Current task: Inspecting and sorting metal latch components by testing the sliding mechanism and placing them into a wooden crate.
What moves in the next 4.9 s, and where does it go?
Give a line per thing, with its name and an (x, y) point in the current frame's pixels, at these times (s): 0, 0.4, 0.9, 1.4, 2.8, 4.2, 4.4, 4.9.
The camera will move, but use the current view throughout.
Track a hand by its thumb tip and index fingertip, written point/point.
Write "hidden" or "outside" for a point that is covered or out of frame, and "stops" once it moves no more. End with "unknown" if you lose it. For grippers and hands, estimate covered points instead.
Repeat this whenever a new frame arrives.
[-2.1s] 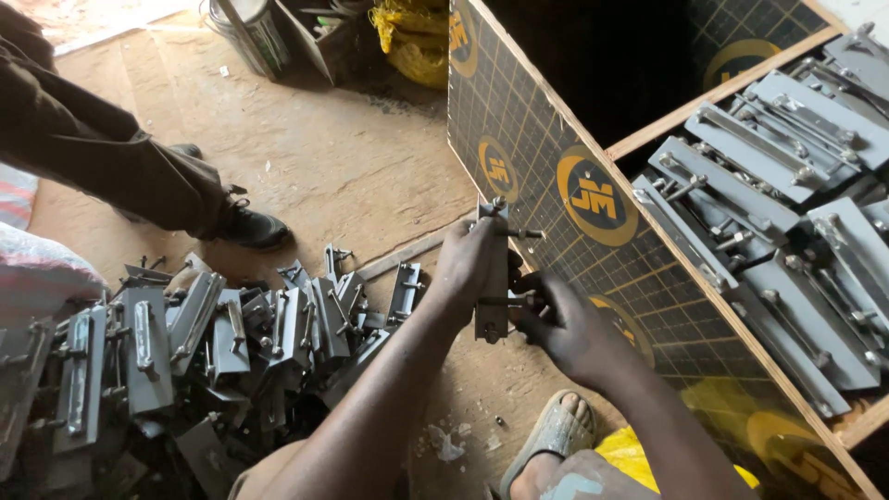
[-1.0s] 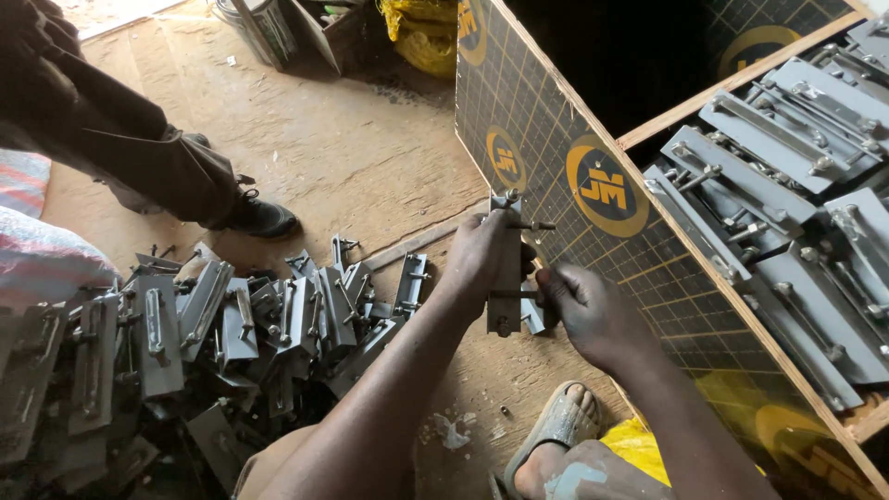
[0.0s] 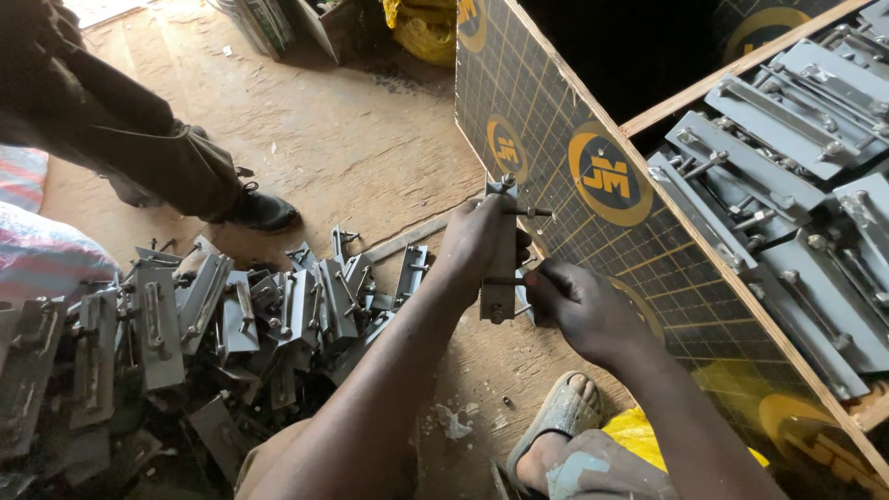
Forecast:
gray metal latch with two bolts: (499, 253) (502, 256) (502, 254) (506, 262) (483, 243) (491, 240) (490, 246) (507, 272)
left hand: (522, 203)/(520, 216) (528, 206)/(526, 216) (528, 205)/(526, 217) (531, 220)/(532, 229) (452, 181)/(473, 199) (471, 191)/(492, 204) (473, 194)/(495, 209) (534, 221)/(521, 234)
right hand: (527, 281)/(530, 300) (532, 278)/(524, 299) (513, 293)/(522, 284) (561, 261)/(580, 235) (505, 293)/(494, 272) (498, 303)/(520, 290) (518, 303)/(513, 291) (565, 261)/(562, 255)

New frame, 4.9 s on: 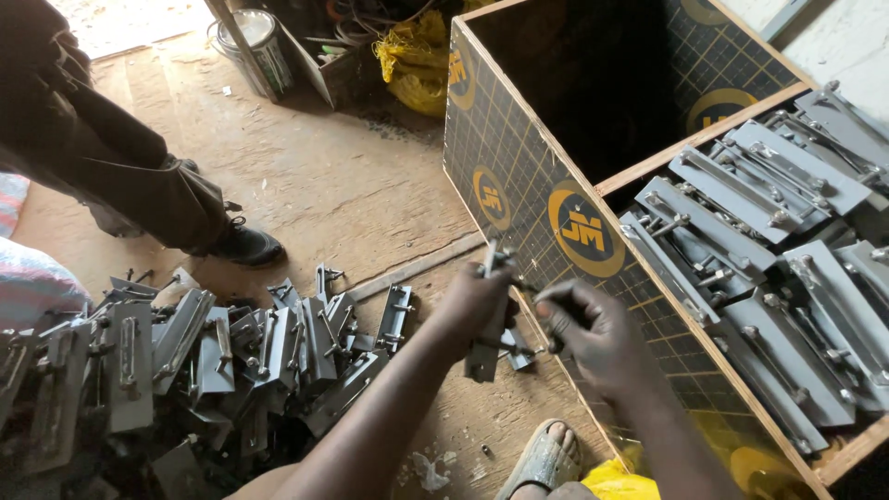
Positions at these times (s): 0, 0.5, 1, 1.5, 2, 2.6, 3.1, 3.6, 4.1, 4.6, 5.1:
gray metal latch with two bolts: (490, 317) (506, 347) (513, 348) (504, 325) (515, 342) (372, 321) stops
gray metal latch with bolts and nuts: (517, 349) (517, 349) (517, 349) (517, 349) (517, 349) (517, 349) (504, 341) (491, 333) (504, 390) (706, 282) (732, 342)
left hand: (517, 268)/(505, 279) (543, 318)/(536, 315) (553, 334)/(531, 322) (518, 285)/(490, 280) (555, 309)/(532, 299) (539, 293)/(522, 287) (533, 281)/(520, 275) (519, 264)/(508, 260) (454, 240)/(454, 255) (503, 220)/(520, 260) (512, 238)/(535, 266)
right hand: (546, 310)/(543, 303) (553, 307)/(565, 305) (557, 317)/(563, 315) (502, 354)/(508, 306) (517, 355)/(519, 326) (489, 351)/(487, 338) (511, 360)/(517, 357) (477, 305)/(486, 312) (542, 269)/(542, 291) (538, 279)/(563, 273) (568, 303)/(581, 288)

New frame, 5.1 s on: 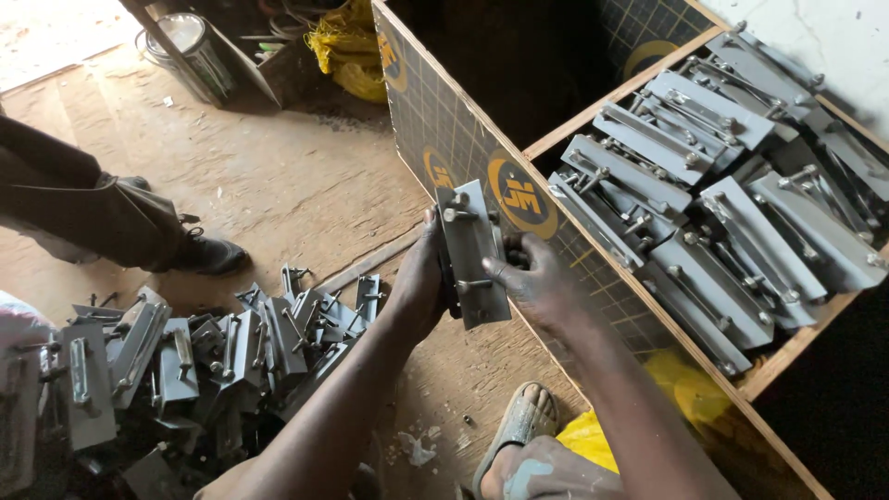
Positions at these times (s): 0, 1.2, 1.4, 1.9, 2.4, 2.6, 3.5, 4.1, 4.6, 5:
gray metal latch with bolts and nuts: (474, 254) (412, 247) (418, 248) (416, 261) (413, 259) (415, 259) (420, 264) stops
left hand: (437, 211)/(469, 236) (381, 204)/(404, 221) (423, 208)/(409, 214) (383, 229)/(425, 234) (370, 220)/(423, 224) (374, 220)/(425, 230) (389, 217)/(432, 231) stops
right hand: (501, 266)/(516, 252) (452, 267)/(466, 277) (424, 301)/(466, 267) (423, 284)/(424, 261) (436, 293)/(435, 285) (439, 286)/(446, 296) (441, 294)/(443, 289) (445, 276)/(454, 314) (439, 292)/(451, 304) (440, 316)/(452, 301)

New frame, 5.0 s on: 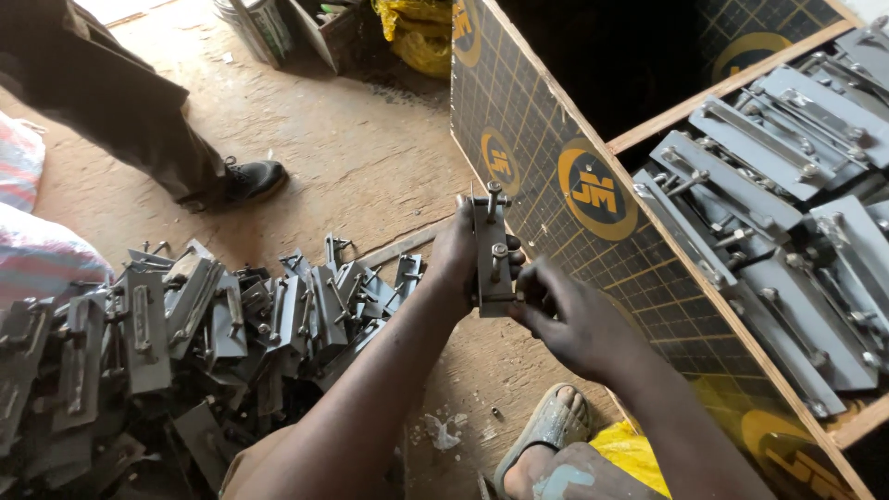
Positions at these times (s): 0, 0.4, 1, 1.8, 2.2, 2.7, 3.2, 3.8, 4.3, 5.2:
right hand: (511, 312)/(523, 297) (507, 303)/(515, 299) (499, 302)/(510, 282) (500, 306)/(504, 285) (496, 297)/(501, 293) (498, 317)/(505, 285) (500, 300)/(503, 292) (505, 317)/(507, 297) (503, 304)/(506, 304) (498, 309)/(505, 296)

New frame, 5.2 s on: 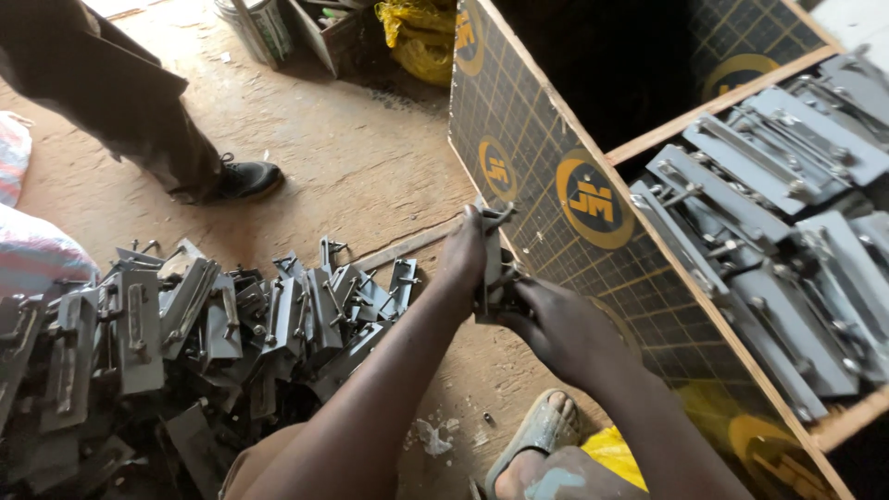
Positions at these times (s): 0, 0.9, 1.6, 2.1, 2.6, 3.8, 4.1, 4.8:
gray metal latch with bolts and nuts: (493, 268) (435, 491) outside outside outside outside outside outside
left hand: (471, 203)/(500, 235) (430, 407)/(454, 415) (393, 458)/(429, 466) (416, 477)/(452, 481) (421, 472)/(455, 488) outside outside (420, 480)/(445, 497)
right hand: (500, 313)/(506, 301) outside outside outside outside outside outside outside

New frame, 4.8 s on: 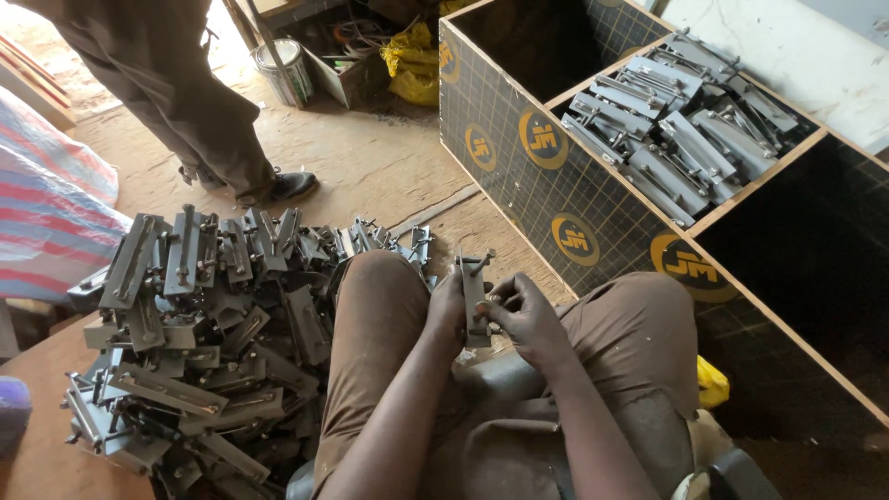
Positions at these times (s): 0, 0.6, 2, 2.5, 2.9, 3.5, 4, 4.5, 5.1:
gray metal latch with bolts and nuts: (474, 303) (472, 298) (472, 297) (475, 297) (485, 307) (490, 310) stops
left hand: (459, 266)/(474, 276) (463, 265)/(475, 275) (451, 265)/(470, 272) (456, 262)/(475, 272) (472, 265)/(488, 276) (485, 267)/(498, 281) (494, 267)/(506, 284) (487, 269)/(501, 284) (484, 273)/(497, 285)
right hand: (482, 304)/(492, 292) (481, 300)/(480, 287) (482, 293)/(485, 277) (483, 301)/(486, 291) (518, 276)/(528, 249) (523, 269)/(522, 256) (511, 272)/(536, 281) (519, 270)/(524, 264) (513, 276)/(530, 271)

